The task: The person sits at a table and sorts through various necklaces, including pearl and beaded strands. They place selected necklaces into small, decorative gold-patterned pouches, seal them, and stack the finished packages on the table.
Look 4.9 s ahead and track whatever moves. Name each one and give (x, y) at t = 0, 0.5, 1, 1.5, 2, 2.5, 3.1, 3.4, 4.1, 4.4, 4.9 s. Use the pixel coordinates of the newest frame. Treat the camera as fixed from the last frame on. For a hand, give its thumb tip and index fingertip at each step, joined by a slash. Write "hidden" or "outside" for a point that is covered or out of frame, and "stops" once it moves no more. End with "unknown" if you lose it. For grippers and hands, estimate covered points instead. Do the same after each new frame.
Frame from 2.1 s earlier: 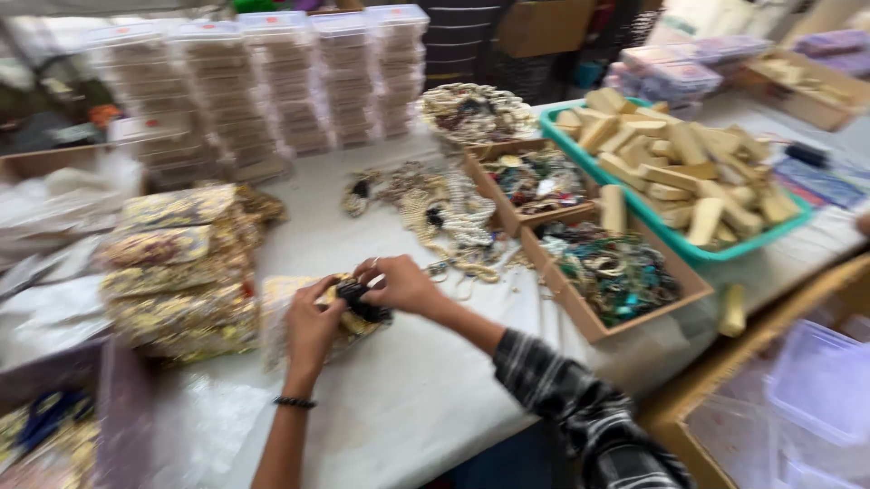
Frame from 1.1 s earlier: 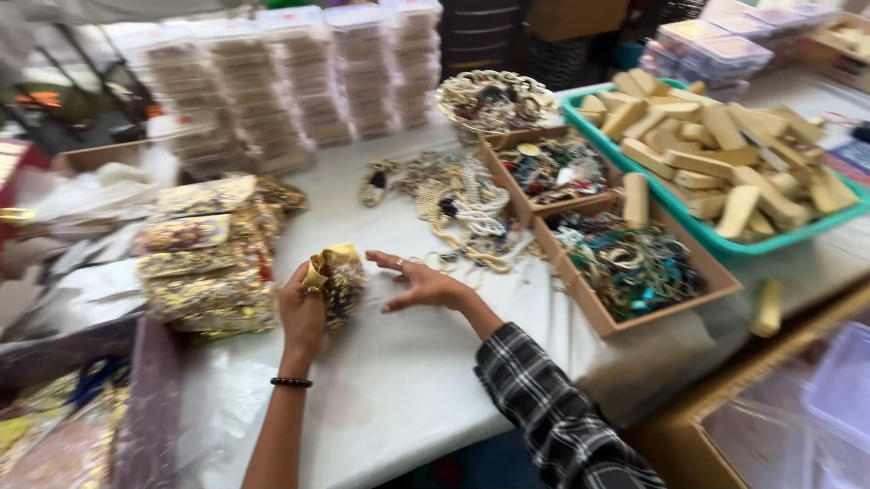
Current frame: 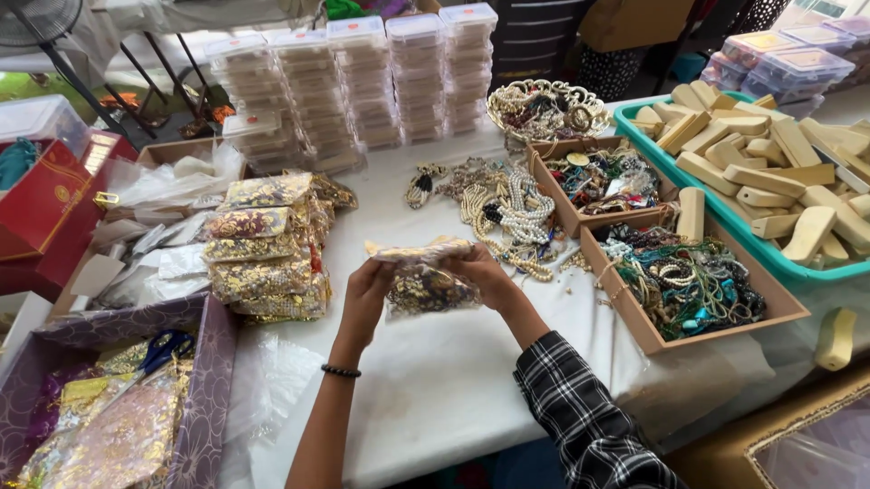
gold-patterned pouch with gold trim: (424, 278) (404, 248) (425, 303) (422, 284) (427, 285) (407, 259) (451, 261) (430, 274) (440, 292) (443, 299) (443, 283)
left hand: (394, 265)/(405, 268) (369, 261)/(381, 255) (392, 298)/(365, 271) (366, 279)/(361, 270) (401, 302)/(405, 269) (406, 287)/(394, 258) (420, 285)/(429, 269) (421, 280)/(421, 247) (418, 311)/(413, 305) (440, 343)/(434, 322) (400, 281)/(404, 271)
right hand: (446, 264)/(440, 262) (451, 242)/(442, 236) (413, 280)/(435, 253) (417, 260)/(416, 239) (473, 310)/(439, 280) (431, 238)/(425, 233) (474, 207)/(468, 206) (459, 243)/(449, 245) (482, 299)/(475, 286) (485, 315)/(477, 308) (483, 264)/(482, 256)

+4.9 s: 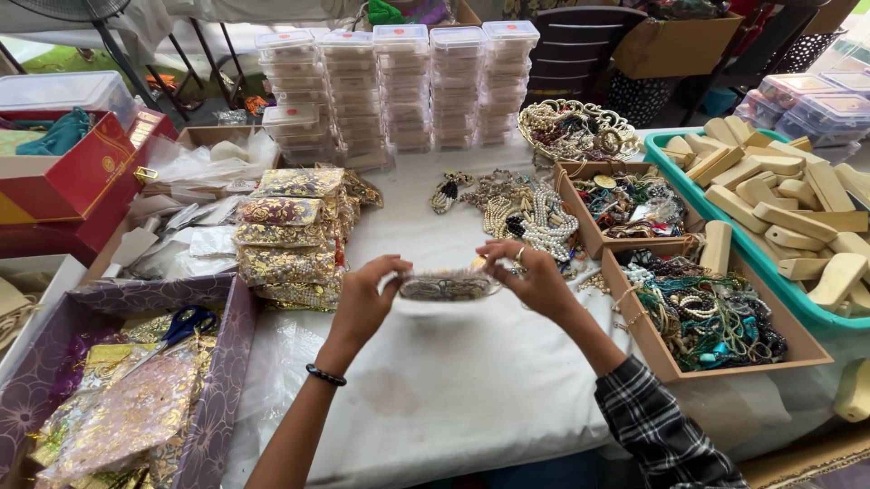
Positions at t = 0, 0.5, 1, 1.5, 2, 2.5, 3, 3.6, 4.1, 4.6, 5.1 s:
gold-patterned pouch with gold trim: (446, 285) (443, 272) (430, 298) (399, 213) (285, 199) (282, 177) stops
blue-handled scissors: (181, 330) (181, 330) (181, 330) (181, 330) (181, 330) (181, 330) (164, 350) (148, 370) stops
pink gold-patterned pouch: (133, 412) (133, 412) (133, 412) (133, 412) (133, 412) (94, 429) (110, 388) stops
white and black pearl necklace: (542, 220) (542, 220) (542, 220) (542, 220) (542, 220) (542, 220) (542, 220) (543, 219) (543, 218) (511, 241) (432, 279)
cream bead necklace: hidden hidden hidden hidden hidden hidden hidden hidden (499, 216) (499, 216) (520, 230)
thin cord necklace with large beads: hidden hidden hidden hidden hidden (486, 282) (486, 282) (486, 282) (486, 282) (486, 282) (511, 243)
left hand: (404, 278)/(409, 269) (408, 283)/(410, 285) (405, 295)/(403, 294) (372, 281)/(390, 280) (380, 278)/(402, 280) (392, 283)/(411, 282) (396, 283)/(414, 281) (397, 285)/(417, 284) (390, 284)/(403, 284) (436, 296)/(422, 274) (411, 278)/(399, 258)
right hand: (487, 272)/(487, 264) (482, 273)/(481, 274) (450, 310)/(443, 286) (409, 197)/(406, 194) (306, 179)/(306, 169) (168, 436)/(184, 418) (187, 344)/(192, 336) (205, 328)/(182, 337) (492, 242)/(506, 227) (514, 228)/(508, 232) (561, 197)/(547, 200)

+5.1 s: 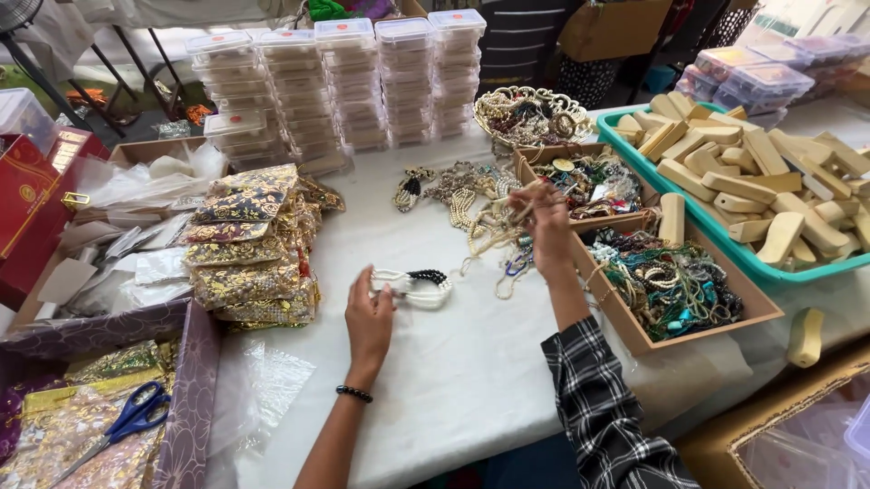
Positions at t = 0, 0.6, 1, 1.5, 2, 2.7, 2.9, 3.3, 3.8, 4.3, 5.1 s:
white and black pearl necklace: (413, 287) (417, 284) (423, 282) (530, 251) (530, 251) (530, 251) (530, 251) (538, 228) (532, 237) stops
cream bead necklace: (495, 228) (415, 336) (396, 348) (398, 356) (405, 349) (416, 353) (417, 351) (410, 342) (413, 349) stops
cream bead necklace with dark accents: hidden hidden hidden (500, 204) (500, 204) (500, 181) (425, 218) (376, 322) (395, 312) (454, 286) (479, 272)
thin cord necklace with large beads: (489, 244) (390, 288) (371, 310) (408, 311) (516, 289) (560, 295) stops
left hand: (392, 289)/(377, 270) (375, 281)/(390, 272) (326, 316)/(364, 258) (376, 294)/(391, 257) (395, 293)/(392, 280) (416, 301)/(383, 279) (416, 297)/(388, 265) (367, 284)/(379, 282) (413, 302)/(397, 274) (374, 310)/(353, 303) (384, 309)/(381, 301)
right hand: (531, 192)/(518, 197) (453, 252)/(446, 244) (424, 309)/(423, 301) (426, 306)/(423, 294) (554, 225)/(556, 209) (503, 110)/(503, 131) (453, 143)/(438, 157) (492, 254)/(484, 238) (424, 303)/(415, 301) (488, 261)/(488, 242) (448, 279)/(433, 283)

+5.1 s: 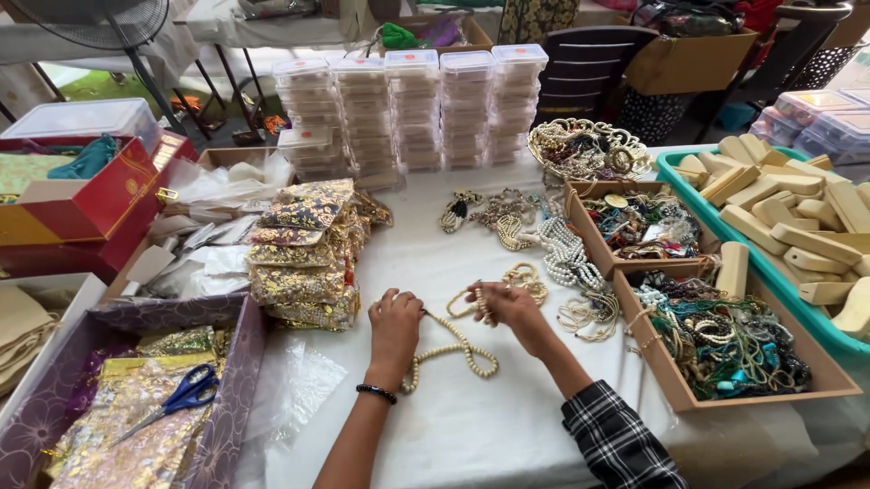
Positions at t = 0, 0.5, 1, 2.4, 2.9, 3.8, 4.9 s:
pink gold-patterned pouch: (136, 435) (136, 435) (136, 435) (136, 435) (136, 435) (136, 435) (96, 463)
cream bead necklace: (449, 350) (464, 347) (476, 276) (473, 323) (438, 316) (485, 312) (490, 311)
cream bead necklace with dark accents: (517, 287) (518, 285) (474, 322) (463, 323) (430, 303) (485, 302) (499, 300)
left hand: (421, 311)/(420, 304) (453, 312)/(451, 297) (451, 301)/(452, 310) (426, 292)/(470, 299) (391, 282)/(424, 263) (497, 280)/(490, 287) (135, 387)/(148, 391)
right hand: (486, 290)/(471, 292) (459, 314)/(455, 317) (522, 148)/(526, 180) (492, 300)/(490, 299) (477, 323)/(474, 315) (514, 274)/(488, 268) (518, 277)/(500, 267)

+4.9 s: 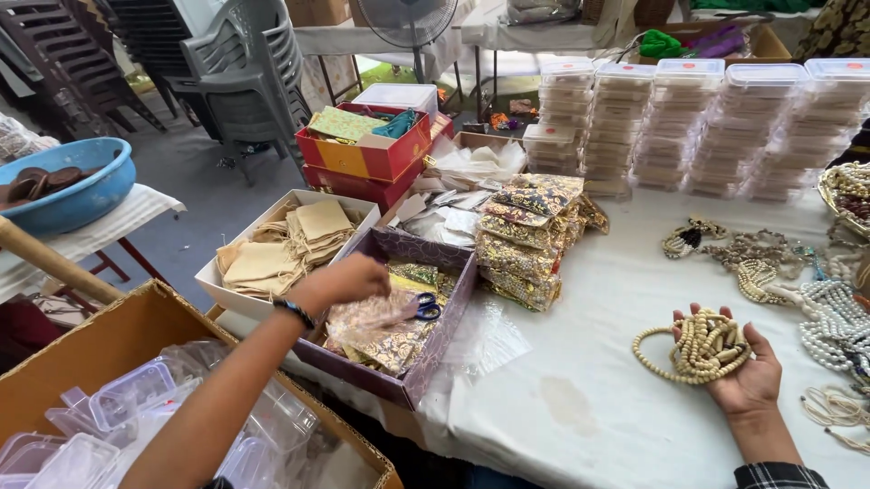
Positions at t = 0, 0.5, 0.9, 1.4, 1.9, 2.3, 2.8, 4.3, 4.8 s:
pink gold-patterned pouch: (370, 318) (462, 259) (644, 379) (655, 356) (662, 326) (664, 322) (639, 289) (601, 303) (631, 312)
cream bead necklace: (692, 349) (690, 353) (705, 357) (739, 356) (738, 372) (737, 370) (737, 370) hidden hidden
cream bead necklace with dark accents: (710, 340) (713, 347) (721, 349) (763, 347) (758, 360) (693, 320) stops
left hand: (383, 287)/(388, 294) (500, 239)/(497, 240) (663, 335)/(647, 332) (650, 416)/(649, 390) (632, 331)/(635, 329) (647, 340)/(644, 336) (612, 311)/(624, 300) (628, 328)/(630, 312) (636, 340)/(646, 331)
right hand: (745, 324)/(722, 306) (749, 330)/(724, 310) (752, 340)/(730, 319) (796, 335)/(779, 317) (770, 332)/(755, 320) (721, 320)/(771, 314) (795, 333)/(788, 335) unknown

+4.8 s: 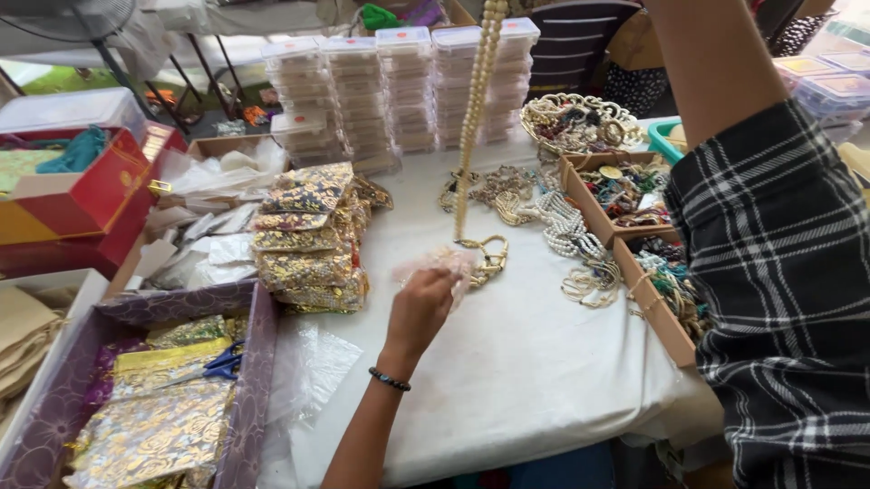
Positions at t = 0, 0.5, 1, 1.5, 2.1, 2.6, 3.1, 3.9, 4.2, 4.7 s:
pink gold-patterned pouch: (435, 269) (427, 270) (423, 269) (421, 260) (422, 269) (423, 263) (421, 265) (452, 279) (445, 284) (443, 281)
cream bead necklace: hidden (488, 148) (456, 195) (440, 242) (435, 216) (466, 247) (453, 254) (453, 236) (449, 266) (444, 260)
left hand: (449, 288)/(454, 277) (452, 286)/(454, 270) (445, 280)/(440, 263) (437, 278)/(431, 258) (440, 286)/(436, 261) (437, 284)/(433, 261) (437, 284)/(435, 260) (450, 282)/(452, 253) (443, 275)/(447, 251) (441, 273)/(442, 248)

